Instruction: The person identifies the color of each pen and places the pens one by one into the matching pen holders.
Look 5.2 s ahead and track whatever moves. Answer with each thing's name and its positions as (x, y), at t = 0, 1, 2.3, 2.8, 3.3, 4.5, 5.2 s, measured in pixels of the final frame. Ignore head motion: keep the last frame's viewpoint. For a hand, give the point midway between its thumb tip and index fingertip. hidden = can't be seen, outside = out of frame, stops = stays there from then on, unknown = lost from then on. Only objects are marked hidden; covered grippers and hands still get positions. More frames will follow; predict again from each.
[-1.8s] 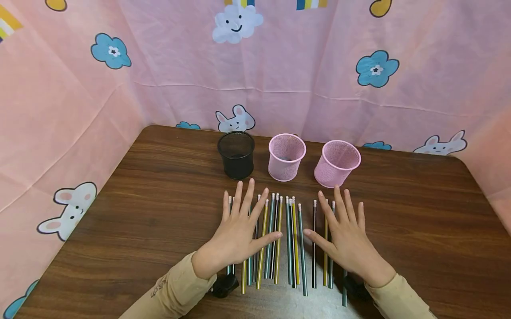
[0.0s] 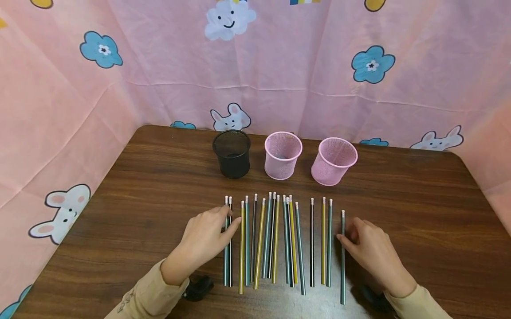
teal striped pencil: (343, 257) (351, 259) (353, 207) (371, 175) (397, 163) (373, 160) (355, 163)
left hand: (228, 220) (219, 228) (220, 228) (221, 226) (221, 227) (223, 226) (227, 223)
right hand: (335, 236) (338, 241) (347, 195) (371, 167) (397, 160) (368, 160) (354, 163)

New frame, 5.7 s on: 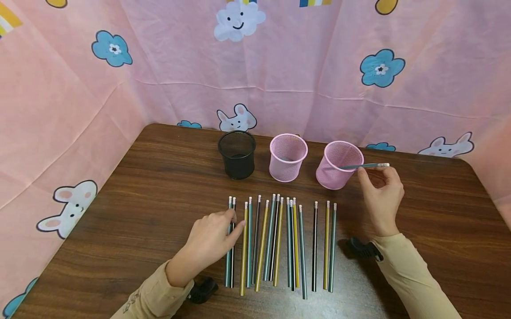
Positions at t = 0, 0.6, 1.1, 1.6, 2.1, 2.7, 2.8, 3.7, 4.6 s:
yellow striped pencil: (244, 249) (244, 249) (244, 249) (244, 249) (244, 251) (243, 245) (244, 244) (230, 223) (226, 173)
left hand: (232, 224) (232, 226) (233, 226) (234, 224) (236, 225) (232, 222) (233, 221) (224, 199) (212, 156)
right hand: (355, 168) (353, 175) (350, 190) (346, 200) (346, 204) stops

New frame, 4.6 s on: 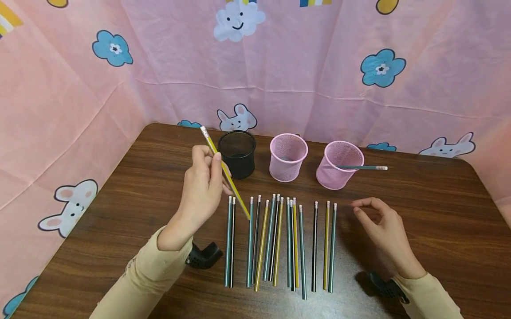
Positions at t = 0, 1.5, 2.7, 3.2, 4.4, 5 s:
yellow striped pencil: (226, 173) (218, 145) (221, 149) stops
left hand: (212, 156) (204, 141) (207, 145) (210, 146) (216, 178) (223, 199)
right hand: (345, 206) (345, 210) (344, 212) (336, 215) (312, 225) (307, 231)

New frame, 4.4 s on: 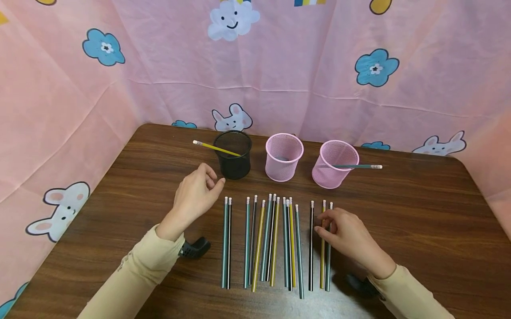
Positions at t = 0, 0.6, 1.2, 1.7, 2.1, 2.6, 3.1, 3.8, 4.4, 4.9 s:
black striped pencil: (311, 245) (311, 245) (310, 245) (313, 240) (313, 230) (311, 215) (315, 198) (325, 174) (330, 160) (323, 154)
left hand: (211, 179) (219, 200) (222, 215) (220, 222) (220, 222) (222, 222) stops
right hand: (309, 224) (304, 231) (302, 233) (304, 229) (304, 220) (305, 207) (311, 193) (318, 172) (319, 159) (315, 152)

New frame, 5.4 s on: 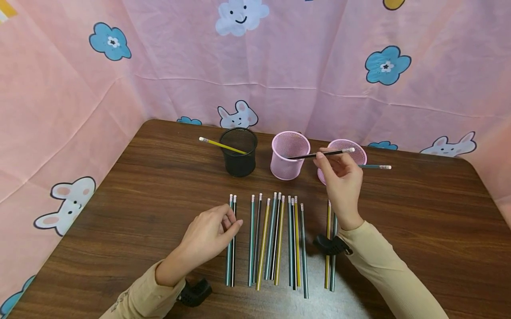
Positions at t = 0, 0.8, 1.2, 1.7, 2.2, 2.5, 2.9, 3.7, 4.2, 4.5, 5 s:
black striped pencil: (321, 154) (305, 156) stops
left hand: (230, 223) (229, 223) (230, 223) (232, 223) (233, 224) (231, 226) (232, 227) (241, 226) (252, 226) (254, 224) (256, 224)
right hand: (311, 152) (295, 154) (293, 155) (294, 159) (303, 172) (308, 186) (315, 199) (324, 214) (326, 218) stops

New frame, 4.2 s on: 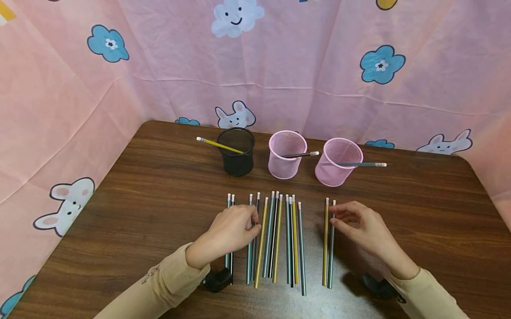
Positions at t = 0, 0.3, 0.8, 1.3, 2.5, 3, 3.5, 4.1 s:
yellow striped pencil: (261, 243) (261, 243) (261, 243) (261, 243) (251, 210) (245, 192) (233, 164) (207, 143)
left hand: (250, 225) (252, 223) (254, 222) (253, 224) (244, 194) (238, 176) (221, 155) (195, 138)

